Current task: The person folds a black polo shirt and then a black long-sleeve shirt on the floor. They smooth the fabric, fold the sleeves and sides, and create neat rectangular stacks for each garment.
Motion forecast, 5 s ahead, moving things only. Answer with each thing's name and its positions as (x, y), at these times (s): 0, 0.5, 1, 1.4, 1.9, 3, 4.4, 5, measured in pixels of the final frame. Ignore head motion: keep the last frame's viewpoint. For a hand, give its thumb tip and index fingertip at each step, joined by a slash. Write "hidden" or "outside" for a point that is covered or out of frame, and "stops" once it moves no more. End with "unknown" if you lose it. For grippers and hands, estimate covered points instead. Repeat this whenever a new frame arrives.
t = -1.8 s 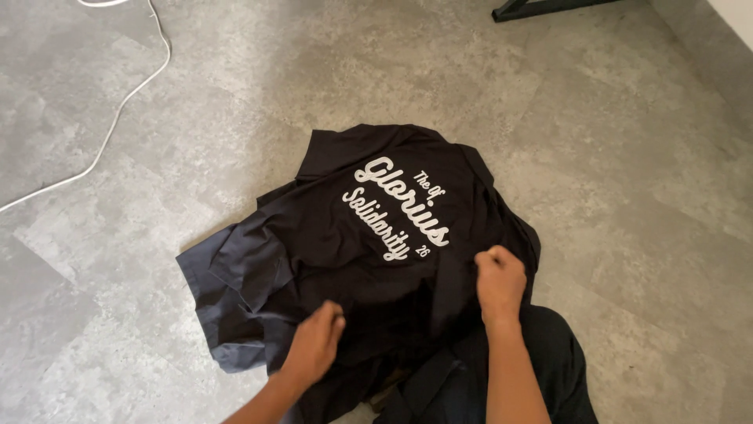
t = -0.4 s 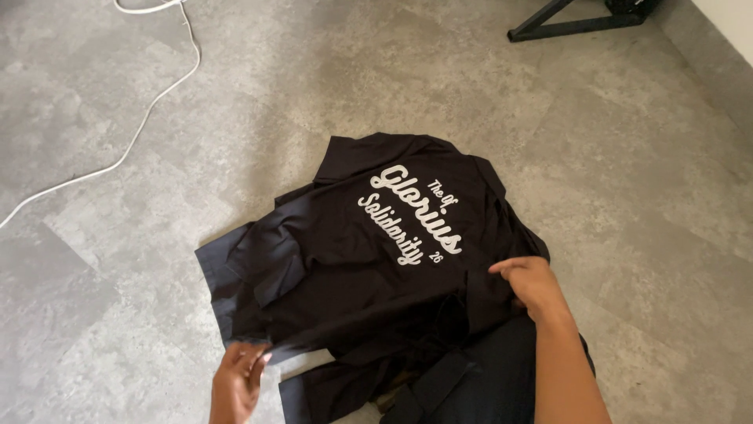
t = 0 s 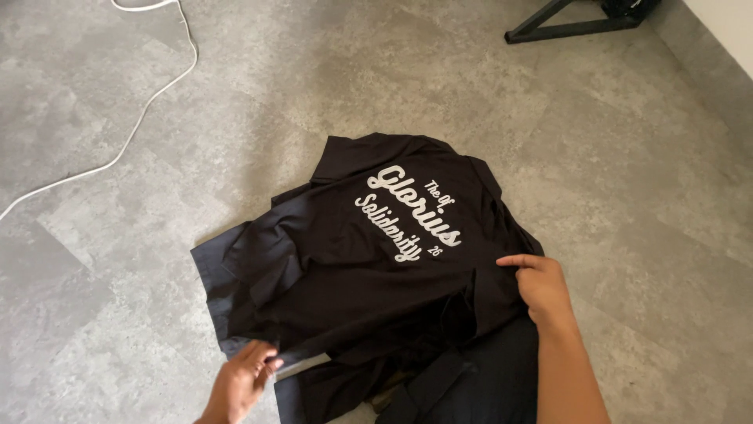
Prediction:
black polo shirt with white lettering: (367, 247) (443, 267) (652, 404) outside outside outside outside outside
left hand: (278, 362)/(277, 353) (354, 325)/(354, 319) (555, 315)/(554, 308) (641, 362)/(643, 351) (584, 330)/(581, 326) (600, 380)/(636, 371) (587, 366)/(625, 350) (594, 352)/(618, 334)
right hand: (526, 280)/(497, 264) (638, 337)/(612, 305) outside outside outside outside outside outside

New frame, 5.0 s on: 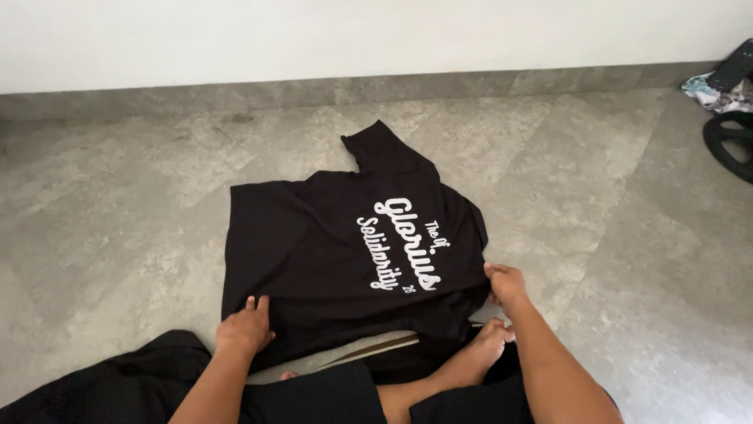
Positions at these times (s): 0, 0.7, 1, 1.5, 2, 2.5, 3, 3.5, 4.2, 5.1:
black polo shirt with white lettering: (348, 253) (344, 255) (344, 255) (346, 255) (345, 255) (346, 257) (360, 243) (368, 243) (370, 250) (371, 243)
left hand: (270, 334)/(264, 301) (272, 332)/(247, 296) (273, 331)/(248, 296) (272, 333)/(252, 299) (275, 335)/(252, 299) (273, 323)/(261, 300) (311, 333)/(299, 297) (287, 345)/(288, 338) (266, 328)/(268, 309) (240, 292)/(243, 287)
right hand: (485, 264)/(481, 270) (486, 271)/(475, 265) (476, 271)/(486, 271) (482, 256)/(472, 249) (472, 260)/(470, 263) (447, 264)/(458, 245) (432, 277)/(447, 246) (442, 342)/(435, 307) (459, 338)/(466, 292) (517, 260)/(508, 244)

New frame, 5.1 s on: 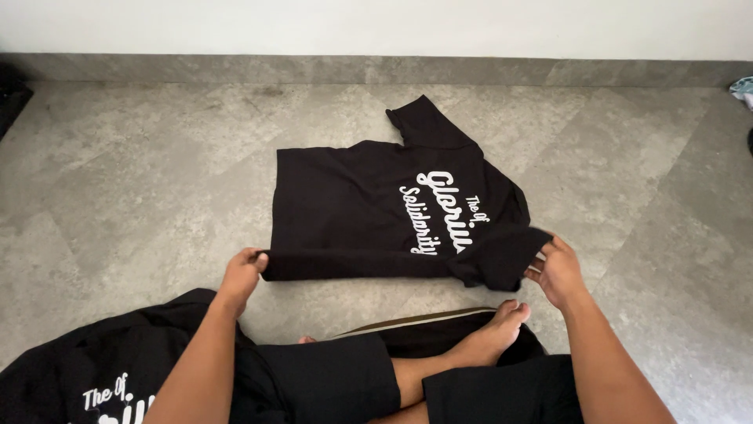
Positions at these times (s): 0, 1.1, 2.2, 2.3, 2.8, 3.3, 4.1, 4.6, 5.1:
black polo shirt with white lettering: (392, 219) (392, 218) (384, 233) (385, 231) (386, 226) (384, 226) (384, 225) (387, 233) (386, 225)
left hand: (262, 257)/(265, 253) (264, 258)/(262, 257) (269, 295)/(261, 293) (278, 296)/(271, 292) (264, 260)/(260, 260) (273, 279)/(251, 270) (266, 274)/(254, 275) (269, 274)/(259, 275) (260, 248)/(263, 244)
right hand: (537, 247)/(529, 231) (508, 251)/(522, 252) (489, 287)/(498, 267) (484, 269)/(500, 256) (497, 243)/(506, 222) (499, 268)/(504, 255) (491, 265)/(498, 259) (486, 268)/(495, 255) (507, 243)/(498, 240)

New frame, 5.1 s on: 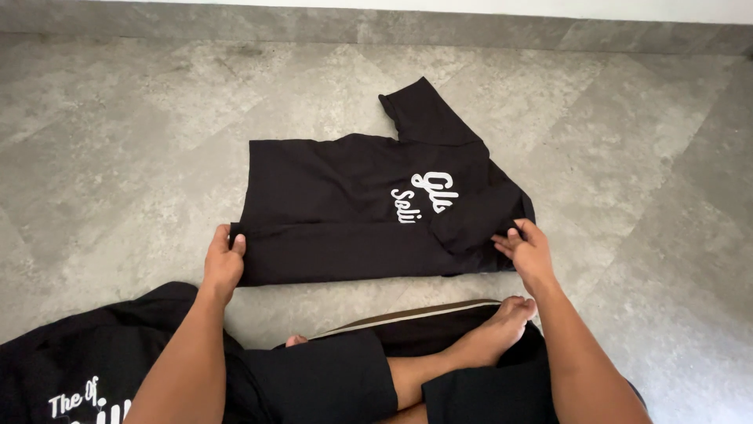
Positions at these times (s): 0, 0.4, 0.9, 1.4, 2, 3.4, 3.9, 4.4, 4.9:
left hand: (240, 237)/(244, 232) (240, 235)/(240, 230) (249, 245)/(235, 233) (248, 264)/(234, 251) (248, 263)/(235, 252) (266, 238)/(227, 214) (294, 249)/(263, 215) (426, 328)/(425, 273) (446, 318)/(435, 265)
right hand: (515, 232)/(505, 227) (495, 233)/(494, 216) (526, 236)/(525, 209) (520, 267)/(520, 258) (529, 255)/(519, 239) (481, 210)/(502, 188) (473, 249)/(466, 242) (453, 274)/(452, 271) (448, 270)/(453, 272)

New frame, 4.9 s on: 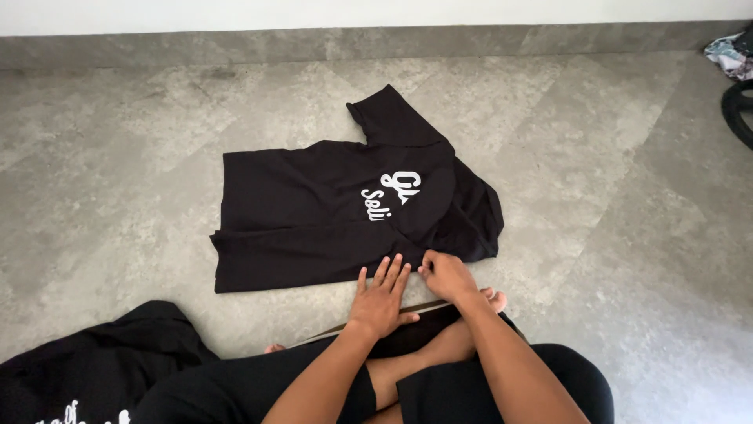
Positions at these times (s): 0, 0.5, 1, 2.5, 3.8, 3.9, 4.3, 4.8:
black polo shirt with white lettering: (354, 213) (350, 222) (352, 222) (356, 218) (358, 219) (358, 220) (360, 236) (360, 235)
left hand: (418, 318)/(407, 267) (414, 322)/(399, 276) (431, 333)/(424, 284) (451, 321)/(429, 273) (260, 326)/(274, 301) (263, 323)/(270, 311) (261, 295)/(252, 286) (255, 271)/(254, 262)
right hand: (421, 271)/(426, 273) (453, 272)/(457, 273) (502, 281)/(494, 264) (471, 262)/(470, 259) (463, 280)/(458, 279) (464, 281)/(460, 279) (463, 290)/(457, 291) (445, 240)/(469, 233)

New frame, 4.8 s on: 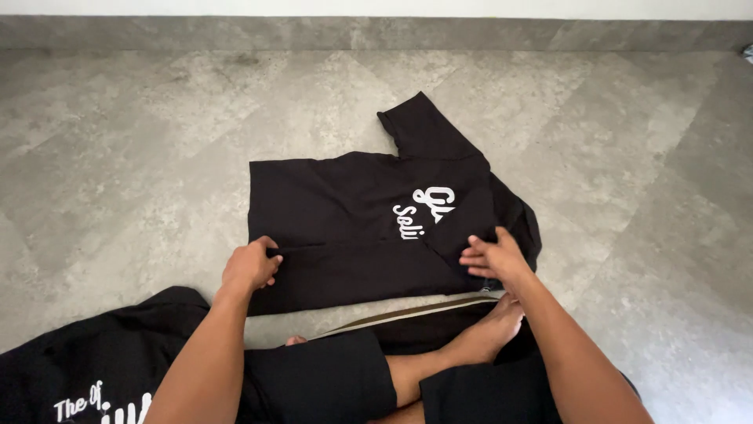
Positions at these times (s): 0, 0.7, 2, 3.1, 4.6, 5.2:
black polo shirt with white lettering: (385, 228) (386, 213) stops
left hand: (278, 260)/(277, 252) (299, 256)/(276, 220) (272, 248)/(261, 219) (255, 227)/(254, 233) (265, 242)/(250, 235) (264, 253)/(252, 252)
right hand: (471, 238)/(494, 230) (453, 245)/(496, 202) (409, 277)/(430, 238) unknown

